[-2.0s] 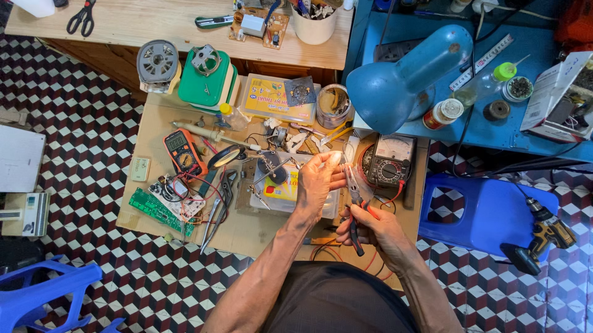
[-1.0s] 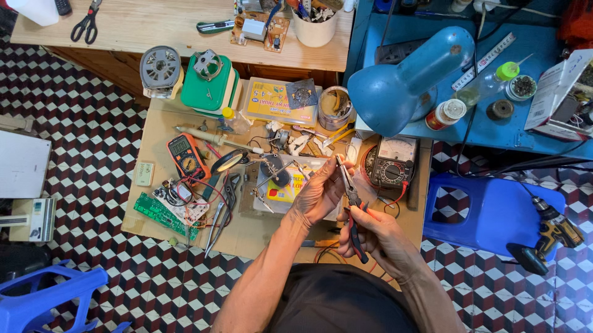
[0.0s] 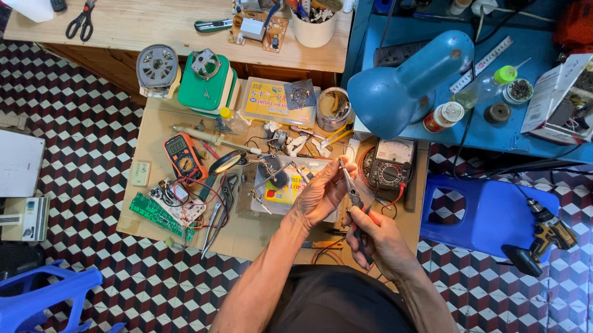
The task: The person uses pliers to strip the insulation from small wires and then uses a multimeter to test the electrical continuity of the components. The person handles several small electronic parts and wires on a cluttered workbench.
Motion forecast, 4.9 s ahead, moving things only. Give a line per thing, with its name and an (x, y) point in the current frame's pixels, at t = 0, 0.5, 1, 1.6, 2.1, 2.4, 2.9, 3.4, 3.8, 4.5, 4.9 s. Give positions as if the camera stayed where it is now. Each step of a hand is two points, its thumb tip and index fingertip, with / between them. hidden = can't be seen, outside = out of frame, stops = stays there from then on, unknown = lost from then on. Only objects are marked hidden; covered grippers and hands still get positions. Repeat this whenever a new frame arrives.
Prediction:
red and black needle-nose pliers: (357, 207) (364, 193) (373, 183) (373, 181) (377, 188) (366, 188) (368, 188) (367, 188) (367, 191) (371, 195) (362, 199)
small black transistor: (342, 162) (349, 154) (362, 144) (358, 137) (354, 139) (352, 140) (351, 142) (350, 144) (351, 144) (351, 145) (350, 149)
left hand: (331, 163)/(343, 161) (337, 155)/(351, 152) (349, 146)/(358, 137) (347, 132)/(354, 134) (342, 140)/(349, 144) (341, 142)/(348, 144) (342, 145)/(350, 147) (343, 148)/(349, 149) (344, 147)/(349, 150) (340, 149)/(347, 154) (341, 154)/(347, 158)
right hand: (358, 209)/(348, 225) (356, 204)/(359, 216) (383, 184)/(369, 193) (367, 182)/(358, 193) (376, 191)/(367, 201) (367, 191)/(355, 199) (367, 191)/(355, 201) (369, 193)/(358, 205) (369, 195)/(359, 207) (370, 199)/(355, 205) (363, 205)/(351, 212)

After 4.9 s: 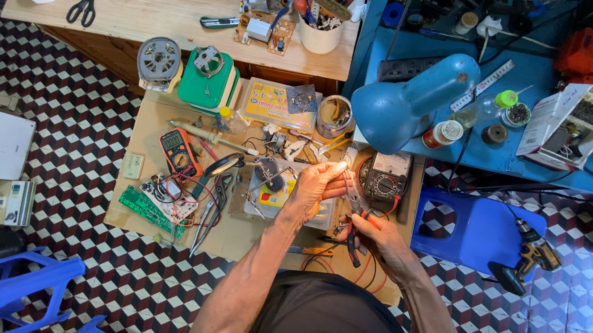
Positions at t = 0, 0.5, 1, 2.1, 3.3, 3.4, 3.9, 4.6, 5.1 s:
red and black needle-nose pliers: (357, 211) (354, 212) (356, 214) (363, 264) (370, 260) (395, 254) (387, 250) (375, 244) (375, 244)
small black transistor: (349, 160) (348, 161) (348, 165) (322, 218) (328, 238) (312, 241) (318, 229) (311, 193) (314, 192)
left hand: (339, 164)/(345, 168) (339, 165)/(343, 169) (340, 167)/(345, 171) (313, 233)/(320, 223) (323, 243)/(327, 237) (307, 247)/(310, 239) (314, 229)/(314, 222) (304, 184)/(310, 188) (306, 182)/(311, 186)
right hand: (357, 217)/(345, 223) (355, 216)/(344, 225) (357, 215)/(343, 227) (367, 280)/(355, 287) (380, 275)/(369, 281) (393, 265)/(387, 270) (353, 237)/(343, 233) (323, 207)/(321, 207) (321, 205)/(319, 205)

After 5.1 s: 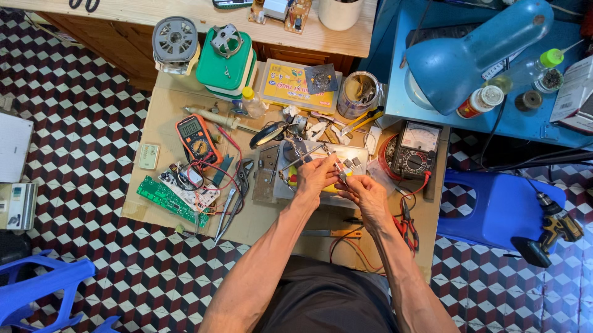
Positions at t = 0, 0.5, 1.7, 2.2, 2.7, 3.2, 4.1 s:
black multimeter probe: (353, 220) (353, 220) (353, 220) (353, 220) (366, 218) (409, 249) (308, 206)
left hand: (333, 157)/(336, 162) (332, 157)/(337, 162) (328, 158)/(336, 161) (321, 228)/(325, 232) (334, 238)/(330, 236) (351, 233)/(348, 233) (331, 202)/(326, 201)
right hand: (351, 179)/(346, 180) (349, 176)/(345, 177) (358, 177)/(350, 178) (399, 226)/(400, 225) (379, 226)/(379, 219) (409, 236)/(408, 235) (405, 231)/(412, 230)

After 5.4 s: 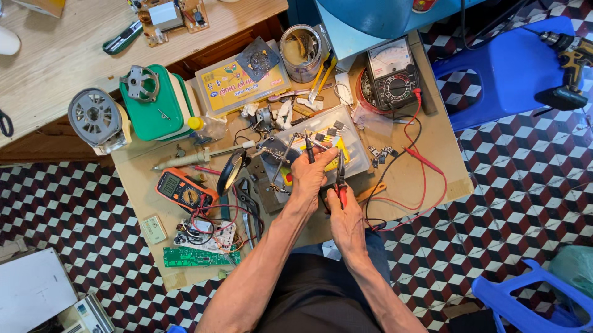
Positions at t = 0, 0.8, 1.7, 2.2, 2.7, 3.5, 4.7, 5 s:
red and black needle-nose pliers: (340, 183) (338, 182) (332, 184) (330, 183) (426, 176) (441, 142) (461, 176) (461, 176)
black multimeter probe: (309, 151) (310, 152) (305, 153) (305, 151) (315, 177) (370, 236) (352, 177) (353, 176)
red multimeter probe: (423, 160) (423, 160) (423, 160) (423, 160) (423, 160) (423, 160) (358, 146) (358, 143)
left hand: (334, 152)/(329, 149) (333, 154)/(328, 147) (331, 154)/(326, 147) (327, 153)/(325, 149) (322, 165)/(338, 168) (349, 217)/(346, 205) (343, 163)/(339, 153) (346, 160)/(341, 149)
right hand: (333, 192)/(334, 190) (331, 189)/(332, 197) (324, 188)/(323, 195) (322, 187)/(321, 195) (415, 180)/(409, 189) (423, 167)/(420, 154) (359, 146)/(343, 143) (362, 143)/(346, 141)

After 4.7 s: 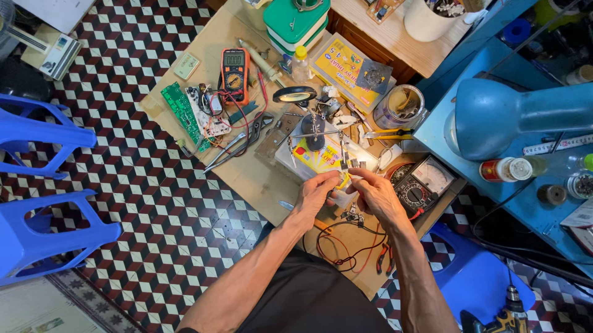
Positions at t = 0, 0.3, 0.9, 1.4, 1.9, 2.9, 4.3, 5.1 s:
black multimeter probe: (331, 190) (333, 189) (336, 188) (340, 224) (371, 218) (360, 183) (356, 182) (332, 189)
red multimeter probe: (357, 179) (359, 179) (362, 178) (346, 210) (334, 204) (338, 185) hidden (359, 202)
left hand: (335, 179)/(338, 175) (339, 180)/(342, 174) (342, 177)/(344, 175) (343, 190)/(347, 188) (329, 186)/(333, 183) (345, 177)/(344, 170) (344, 177)/(343, 169) (348, 190)/(358, 191)
right hand: (357, 181)/(350, 171) (360, 182)/(352, 172) (363, 180)/(357, 173) (340, 214)/(341, 199) (371, 210)/(363, 201) (360, 183)/(353, 173) (361, 182)/(353, 174) (357, 202)/(348, 199)

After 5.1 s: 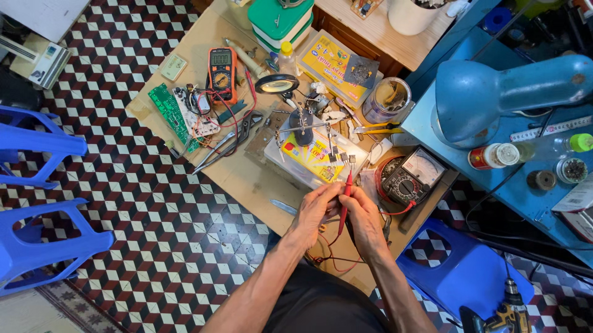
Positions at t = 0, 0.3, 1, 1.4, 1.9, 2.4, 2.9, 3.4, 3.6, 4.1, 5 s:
black multimeter probe: (319, 184) (310, 187) (328, 170) stops
red multimeter probe: (347, 196) (360, 196) (350, 165) (348, 165) stops
left hand: (335, 184)/(344, 185) (305, 166)/(315, 165) (330, 172)/(328, 163) stops
right hand: (344, 195)/(335, 193) (361, 187)/(349, 185) (354, 167)/(346, 157) (350, 168)/(342, 156) (346, 171)/(340, 157) stops

